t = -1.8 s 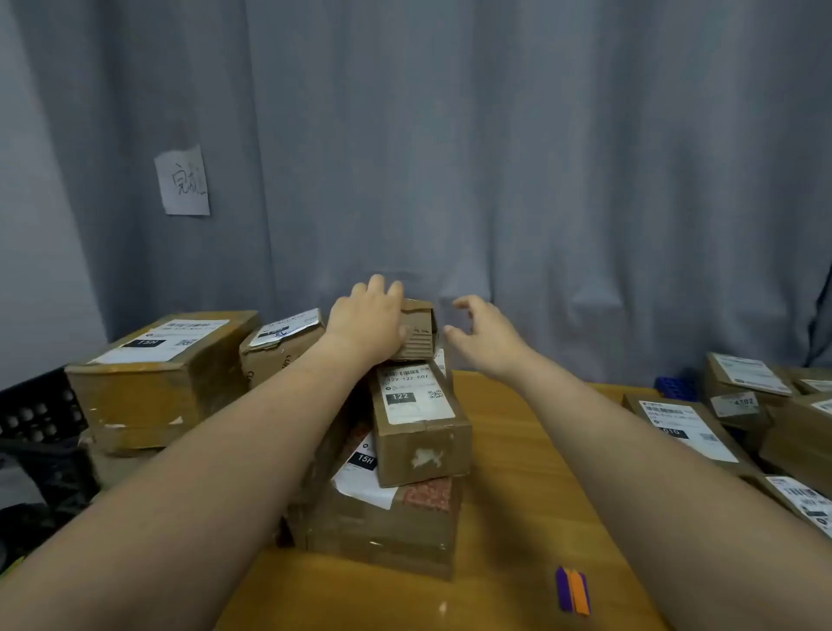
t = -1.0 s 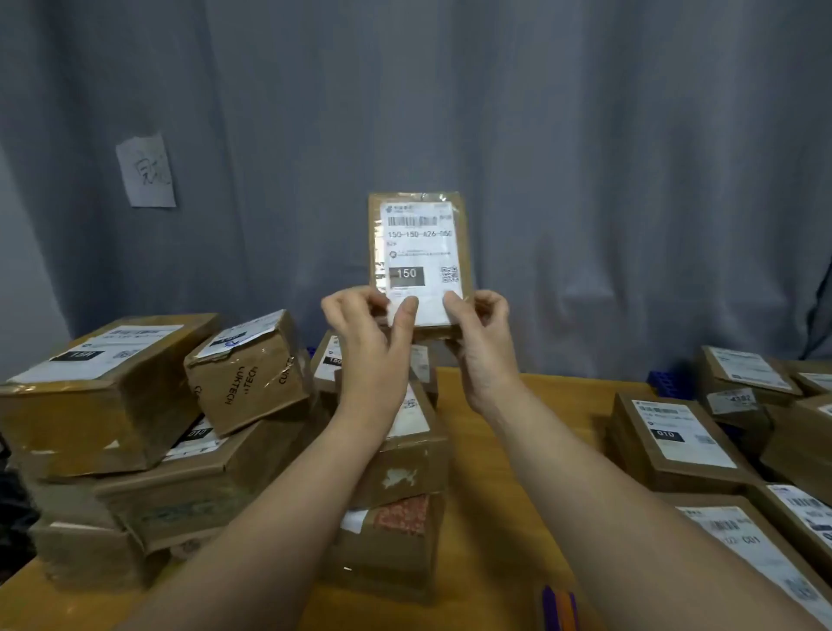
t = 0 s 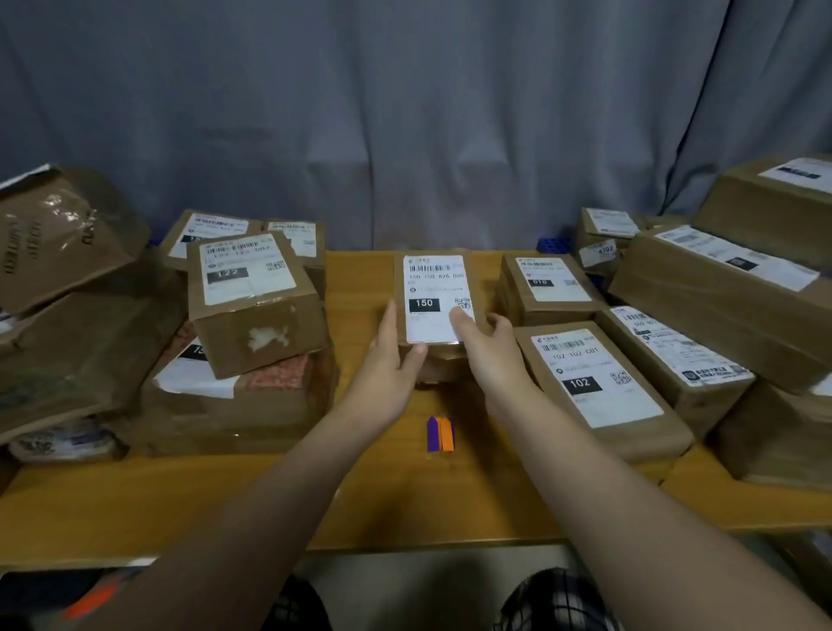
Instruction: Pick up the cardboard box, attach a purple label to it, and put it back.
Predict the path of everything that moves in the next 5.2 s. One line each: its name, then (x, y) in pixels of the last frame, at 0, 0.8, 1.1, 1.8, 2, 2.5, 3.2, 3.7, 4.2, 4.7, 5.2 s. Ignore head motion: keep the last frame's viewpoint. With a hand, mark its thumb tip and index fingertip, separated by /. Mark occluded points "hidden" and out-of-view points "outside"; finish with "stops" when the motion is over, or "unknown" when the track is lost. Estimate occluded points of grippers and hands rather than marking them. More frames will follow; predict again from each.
small cardboard box labeled 150: (438, 312) (424, 368) stops
purple and orange label pad: (441, 435) (431, 433) (433, 427) (421, 315) (412, 310) (426, 305) (414, 326) (406, 346) (409, 345) (409, 357) (407, 357)
left hand: (425, 343)/(391, 296) (443, 453)/(418, 413) (444, 447)/(439, 407) (414, 301)/(437, 294) (401, 295)/(423, 293) (415, 301)/(432, 294) (414, 308)/(423, 312) (402, 320)/(408, 329) (403, 315)/(410, 323) (413, 331)/(416, 340) (411, 350)/(413, 349)
right hand: (456, 310)/(485, 310) (460, 357)/(478, 360) (457, 378)/(493, 357) (430, 312)/(432, 279) (421, 310)/(427, 268) (432, 305)/(438, 260) (422, 319)/(423, 300) (413, 342)/(415, 319) (418, 333)/(411, 317) (414, 346)/(426, 348) (449, 327)/(448, 334)

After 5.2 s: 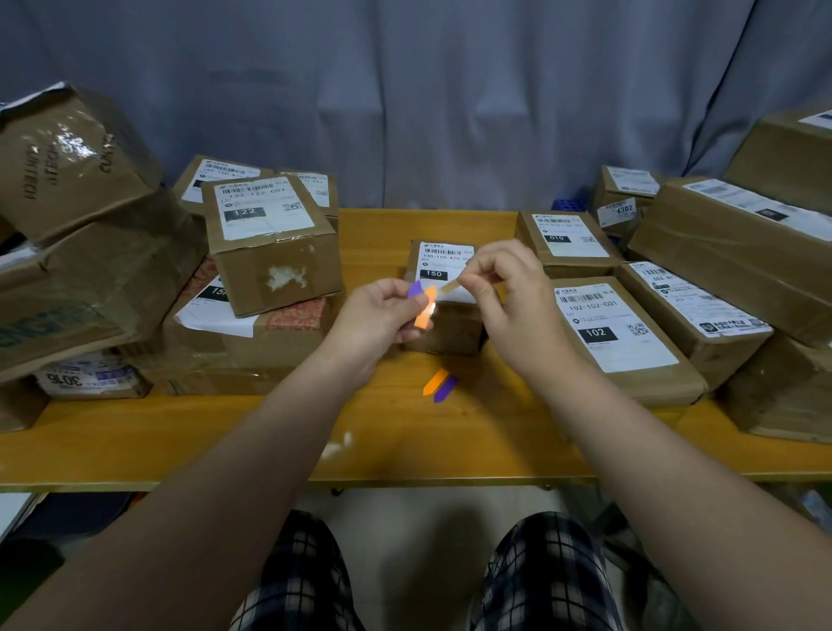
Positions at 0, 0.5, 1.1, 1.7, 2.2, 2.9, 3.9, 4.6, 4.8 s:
small cardboard box labeled 150: (446, 295) (446, 295) (461, 262) (454, 266) (455, 270) (453, 199) (466, 187) (457, 206) (457, 206)
purple and orange label pad: (422, 304) (426, 399) stops
left hand: (428, 296)/(429, 296) (434, 394)/(415, 369) (438, 284)/(416, 261) (429, 273)/(418, 270) (432, 274)/(413, 281) (449, 260)/(425, 219) (447, 143)/(429, 140) (267, 210)/(241, 191) (268, 219)/(217, 174)
right hand: (467, 272)/(466, 279) (466, 295)/(466, 311) (487, 252)/(480, 261) (459, 267)/(457, 276) (472, 263)/(488, 271) (481, 227)/(476, 203) (474, 165)/(473, 140) (308, 186)/(321, 180) (292, 215)/(307, 232)

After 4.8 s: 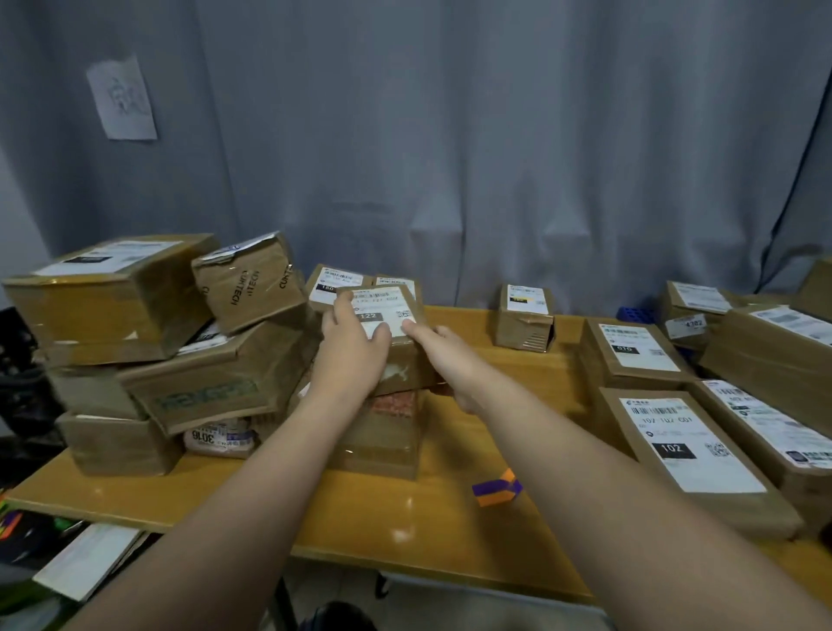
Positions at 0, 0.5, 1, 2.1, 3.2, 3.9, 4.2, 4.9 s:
small cardboard box labeled 122 with torn patch: (386, 337) (492, 312) (504, 356) (508, 397) stops
purple and orange label pad: (493, 492) (493, 492) (493, 492) (493, 462) (492, 406) (479, 386) (488, 441) (475, 493)
left hand: (381, 323)/(348, 288) (474, 360)/(438, 297) (491, 378)/(466, 336) (505, 461)/(487, 445) (489, 375)/(499, 380) (477, 369)/(473, 364) (495, 426)/(497, 424) (500, 376)/(473, 360)
right hand: (401, 322)/(406, 333) (496, 351)/(529, 321) (519, 368)/(538, 354) (523, 404)/(529, 376) (504, 394)/(497, 376) (511, 393)/(512, 396) (530, 391)/(531, 398) (542, 383)/(540, 391)

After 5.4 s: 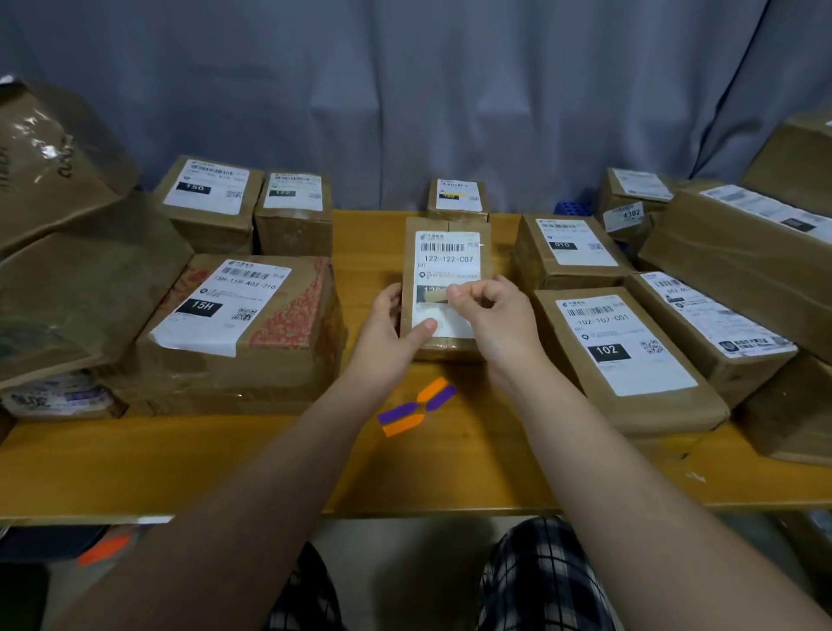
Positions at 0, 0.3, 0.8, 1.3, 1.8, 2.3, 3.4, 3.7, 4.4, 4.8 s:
small cardboard box labeled 150: (458, 200) (458, 200) (458, 200) (458, 200) (458, 200) (471, 199) (472, 210) stops
small cardboard box labeled 122 with torn patch: (446, 288) (449, 288) (449, 288) (416, 302) (393, 227) (418, 203) (407, 212) stops
cardboard box with red print: (241, 330) (241, 330) (241, 330) (241, 330) (241, 330) (241, 330) (241, 330) (237, 335) (287, 329) (296, 330)
left hand: (433, 322)/(405, 279) (431, 330)/(411, 274) (430, 334)/(406, 281) (448, 336)/(411, 287) (392, 244)/(391, 235) (426, 241)/(424, 197) (266, 302)/(247, 271) (305, 309)/(300, 281) (244, 306)/(227, 283) (251, 316)/(248, 300)
right hand: (449, 285)/(446, 298) (447, 293)/(449, 300) (445, 292)/(478, 298) (449, 290)/(437, 289) (462, 218)/(461, 211) (473, 220)/(466, 195) (329, 296)/(344, 270) (312, 300)/(345, 282) (367, 291)/(389, 284) (362, 282)/(363, 309)

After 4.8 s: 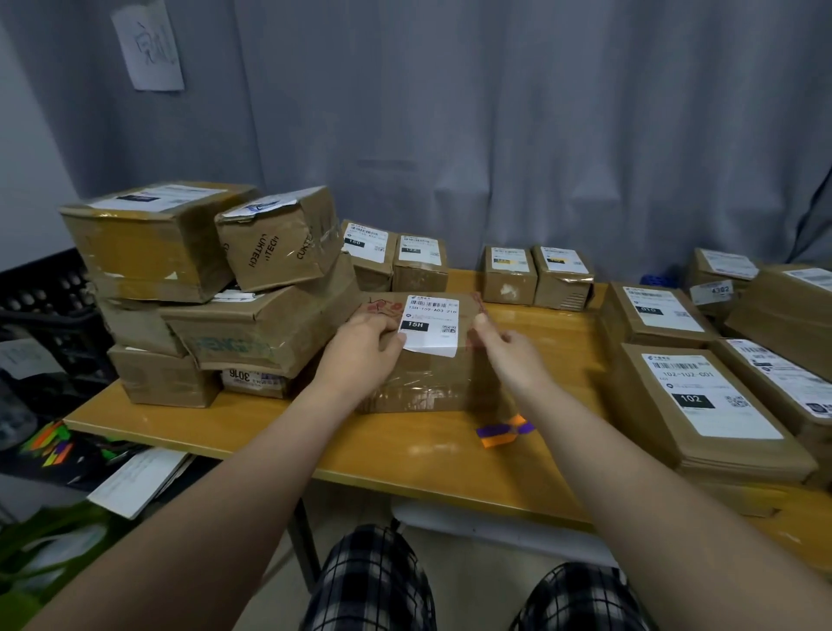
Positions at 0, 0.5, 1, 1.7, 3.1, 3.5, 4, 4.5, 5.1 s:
cardboard box with red print: (424, 349) (435, 348) (464, 349) (501, 318) (521, 335) stops
purple and orange label pad: (495, 435) (495, 435) (495, 435) (495, 435) (502, 433) (486, 413) (499, 355) (498, 361) (499, 367)
left hand: (400, 332)/(395, 322) (395, 329)/(374, 315) (416, 330)/(412, 316) (440, 336)/(441, 358) (511, 443)/(490, 410) (503, 423)/(484, 402) (501, 344)/(516, 349) (499, 334)/(514, 348) (501, 341)/(505, 348)
right hand: (481, 317)/(476, 339) (502, 329)/(505, 333) (507, 329)/(533, 337) (547, 348)/(581, 339) (554, 377)/(607, 345) (532, 400)/(539, 390) (510, 356)/(506, 331) (513, 347)/(505, 326) (512, 352)/(511, 343)

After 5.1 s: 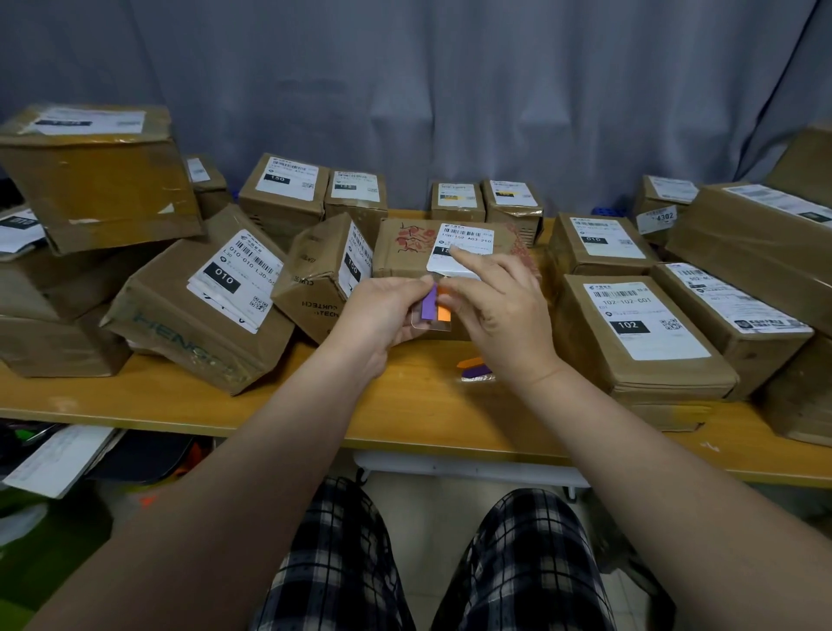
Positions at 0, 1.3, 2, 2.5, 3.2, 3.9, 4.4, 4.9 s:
cardboard box with red print: (455, 267) (455, 267) (451, 271) (472, 241) (495, 143) (502, 135) (498, 146) (498, 146)
purple and orange label pad: (434, 306) (429, 383) stops
left hand: (433, 277)/(439, 285) (445, 274)/(437, 237) (443, 279)/(443, 238) (453, 245)/(464, 231) (469, 152)/(462, 128) (455, 141)/(444, 132) (371, 206)/(361, 192) (369, 187)/(338, 188)
right hand: (445, 288)/(445, 279) (471, 233)/(475, 252) (475, 242)/(484, 240) (489, 243)/(501, 228) (518, 146)/(533, 126) (506, 161)/(507, 148) (392, 200)/(392, 180) (376, 199)/(380, 204)

